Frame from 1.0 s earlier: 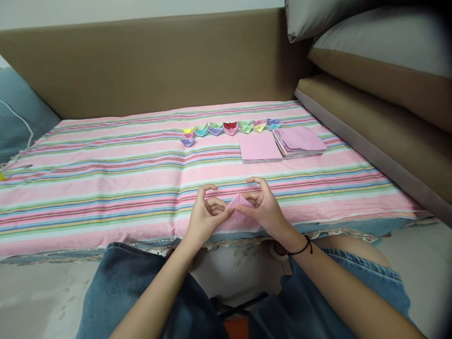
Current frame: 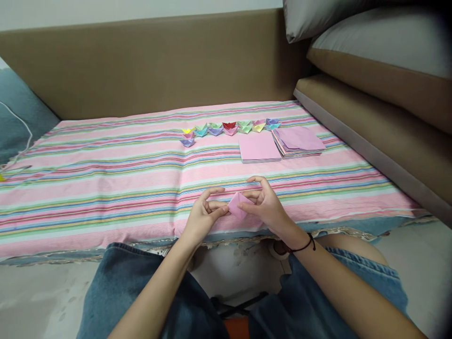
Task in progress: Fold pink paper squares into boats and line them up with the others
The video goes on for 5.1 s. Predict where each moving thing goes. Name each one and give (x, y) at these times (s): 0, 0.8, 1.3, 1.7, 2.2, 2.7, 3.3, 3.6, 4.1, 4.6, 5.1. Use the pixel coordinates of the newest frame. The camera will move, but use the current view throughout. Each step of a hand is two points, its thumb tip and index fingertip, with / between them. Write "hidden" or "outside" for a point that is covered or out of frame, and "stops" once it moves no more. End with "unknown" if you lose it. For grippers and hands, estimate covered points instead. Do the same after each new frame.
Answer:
folded pink origami paper: (238, 205) (237, 202) (231, 197) (232, 201) (232, 201) (231, 204) (231, 198) (230, 197) (229, 200) (231, 197) (231, 197)
left hand: (232, 207)/(225, 191) (238, 215)/(236, 198) (231, 210)/(230, 192) (230, 208)/(231, 199) (231, 211)/(230, 199) (230, 203)/(230, 203) (228, 206)/(221, 191) (227, 208)/(225, 196) (232, 209)/(235, 207) (228, 204)/(223, 202) (229, 205)/(226, 198)
right hand: (240, 204)/(250, 183) (240, 204)/(251, 182) (240, 203)/(237, 195) (241, 203)/(238, 200) (241, 207)/(238, 199) (239, 206)/(237, 203) (242, 200)/(240, 196) (241, 201)/(240, 197) (238, 209)/(237, 205) (241, 202)/(240, 203) (243, 200)/(242, 203)

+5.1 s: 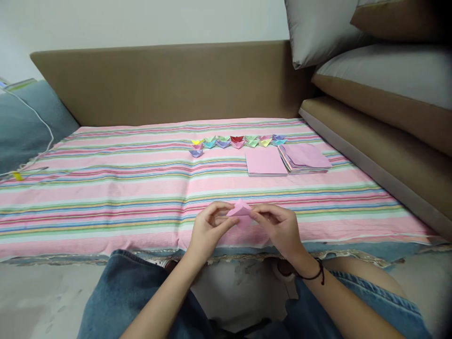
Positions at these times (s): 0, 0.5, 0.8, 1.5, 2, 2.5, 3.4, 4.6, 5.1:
folded pink origami paper: (240, 210) (240, 221) (241, 224) (242, 224) (241, 226) (242, 228) (245, 227) (248, 224) (240, 214)
left hand: (238, 218)/(235, 211) (239, 217)/(241, 214) (238, 217)/(239, 217) (241, 220)/(240, 213) (240, 219)/(239, 219) (243, 221)/(238, 220) (238, 212)/(235, 209) (241, 215)/(239, 215) (232, 209)/(230, 209)
right hand: (251, 213)/(250, 216) (247, 218)/(245, 223) (246, 218)/(244, 220) (248, 218)/(242, 217) (247, 219)/(242, 219) (247, 219)/(243, 219) (248, 217)/(255, 207) (252, 208)/(248, 213) (245, 212)/(243, 211)

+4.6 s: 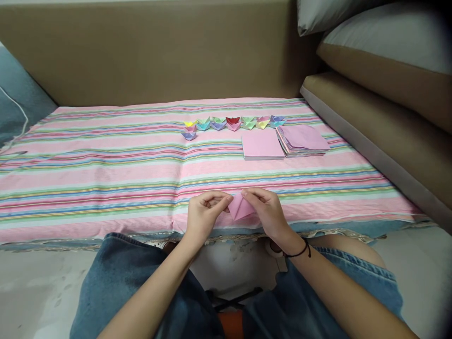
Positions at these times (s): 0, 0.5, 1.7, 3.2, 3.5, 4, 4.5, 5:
folded pink origami paper: (240, 206) (232, 197) (238, 194) (238, 195) (236, 192) (231, 188) (237, 199) (235, 203)
left hand: (233, 198)/(231, 198) (224, 193)/(222, 192) (228, 194)/(213, 193) (235, 202)/(237, 191) (235, 200)/(236, 188) (230, 196)/(228, 184) (240, 206)/(225, 185) (237, 205)/(218, 186)
right hand: (244, 191)/(241, 196) (238, 195)/(236, 194) (247, 184)/(239, 188) (237, 197)/(242, 207) (238, 195)/(243, 208) (240, 194)/(239, 205) (239, 201)/(243, 208) (239, 206)/(249, 213)

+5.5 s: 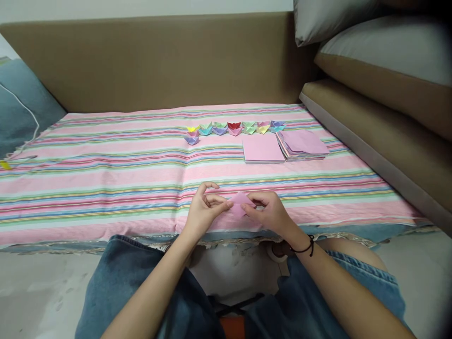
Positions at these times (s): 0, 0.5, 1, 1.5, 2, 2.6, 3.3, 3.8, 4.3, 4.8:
folded pink origami paper: (239, 204) (235, 200) (237, 198) (234, 199) (232, 197) (236, 194) (235, 199) (236, 203) stops
left hand: (235, 204)/(218, 191) (230, 198)/(213, 193) (232, 209)/(232, 200) (237, 211)/(238, 205) (233, 201)/(234, 204) (230, 198)/(227, 202) (232, 202)/(235, 197) (232, 208)/(241, 203) (232, 208)/(239, 204) (234, 205)/(236, 203)
right hand: (243, 206)/(251, 213) (243, 202)/(245, 210) (247, 204)/(243, 199) (243, 206)/(237, 204) (241, 204)/(242, 203) (244, 198)/(245, 202) (239, 204)/(240, 208) (239, 205)/(240, 209) stops

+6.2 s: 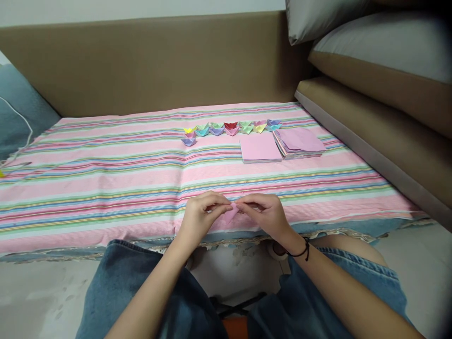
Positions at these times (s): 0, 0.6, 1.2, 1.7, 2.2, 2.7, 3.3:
folded pink origami paper: (232, 210) (231, 211) (232, 208) (234, 209) (234, 206) (229, 198) (229, 197)
left hand: (233, 207)/(233, 207) (230, 204)/(232, 208) (230, 202)/(231, 206) (231, 202)/(231, 206) (232, 201)/(213, 196) (226, 197)/(206, 195) (225, 196)/(205, 195)
right hand: (239, 205)/(235, 206) (237, 207)/(235, 203) (237, 201)/(235, 208) (237, 199)/(237, 209) (233, 201)/(239, 215) (231, 203)/(232, 214) (231, 205)/(232, 216)

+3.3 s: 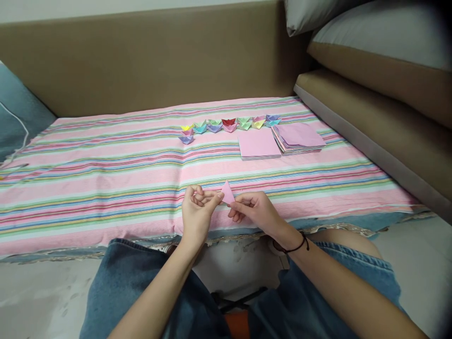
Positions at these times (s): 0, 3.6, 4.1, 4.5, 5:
folded pink origami paper: (227, 195) (222, 190) (222, 190) (221, 187) (217, 186)
left hand: (223, 194)/(202, 193) (219, 186)/(224, 175) (220, 186)/(225, 175) (217, 185)/(215, 178) (220, 183)/(204, 175)

